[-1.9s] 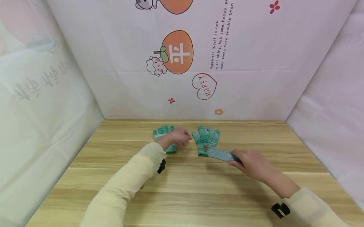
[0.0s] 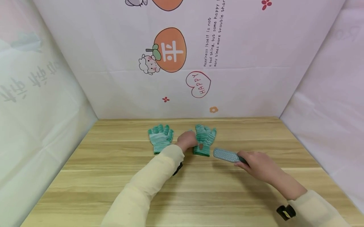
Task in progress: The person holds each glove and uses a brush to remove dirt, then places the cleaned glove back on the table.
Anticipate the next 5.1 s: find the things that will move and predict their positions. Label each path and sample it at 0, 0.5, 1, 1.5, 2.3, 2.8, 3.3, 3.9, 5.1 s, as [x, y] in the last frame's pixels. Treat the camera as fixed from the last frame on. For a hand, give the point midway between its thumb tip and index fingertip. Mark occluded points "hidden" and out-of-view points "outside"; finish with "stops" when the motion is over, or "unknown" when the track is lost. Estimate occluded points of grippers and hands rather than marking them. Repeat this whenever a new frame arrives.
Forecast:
green knit glove: [204, 139] [203, 139] [201, 138] [200, 137] [196, 137] [190, 135] [187, 133] [185, 138] [182, 143]
gray cleaning brush: [231, 157] [231, 157] [230, 157] [229, 156] [226, 154] [224, 152] [221, 147] [206, 141] [193, 140]
left hand: [199, 143] [202, 147] [197, 139] [194, 137] [194, 136] [191, 134] [183, 132] [181, 135] [176, 138]
right hand: [241, 164] [241, 163] [240, 164] [239, 163] [236, 161] [234, 158] [230, 154] [216, 148] [203, 145]

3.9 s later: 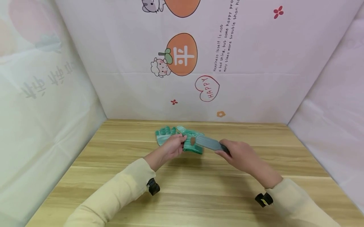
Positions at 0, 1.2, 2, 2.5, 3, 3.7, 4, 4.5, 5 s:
green knit glove: [192, 140] [190, 145] [186, 143] [188, 146] [186, 148] [184, 146] [180, 146] [184, 150] [184, 148]
gray cleaning brush: [213, 144] [200, 142] [207, 145] [199, 139] [196, 142] [204, 145] [201, 144] [194, 148] [201, 149]
left hand: [189, 137] [183, 140] [181, 141] [183, 142] [182, 140] [180, 141] [182, 138] [182, 140] [183, 141]
right hand: [223, 152] [211, 148] [217, 152] [210, 146] [206, 149] [214, 152] [212, 151] [206, 153] [213, 155]

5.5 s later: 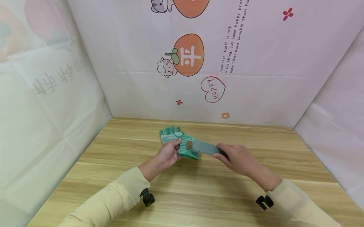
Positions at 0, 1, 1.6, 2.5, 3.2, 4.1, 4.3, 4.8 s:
green knit glove: [188, 146] [189, 151] [189, 151] [189, 154] [190, 153] [192, 156] stops
left hand: [187, 140] [188, 143] [188, 143] [189, 146] [190, 146] [192, 149] stops

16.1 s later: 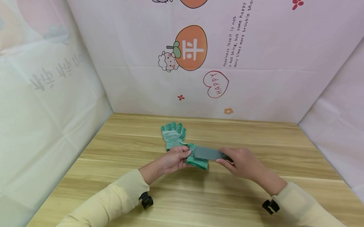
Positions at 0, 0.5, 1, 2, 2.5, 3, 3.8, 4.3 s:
left hand: [196, 153] [193, 158] [191, 159] [192, 159] [190, 159] [192, 161] [190, 159] [199, 163]

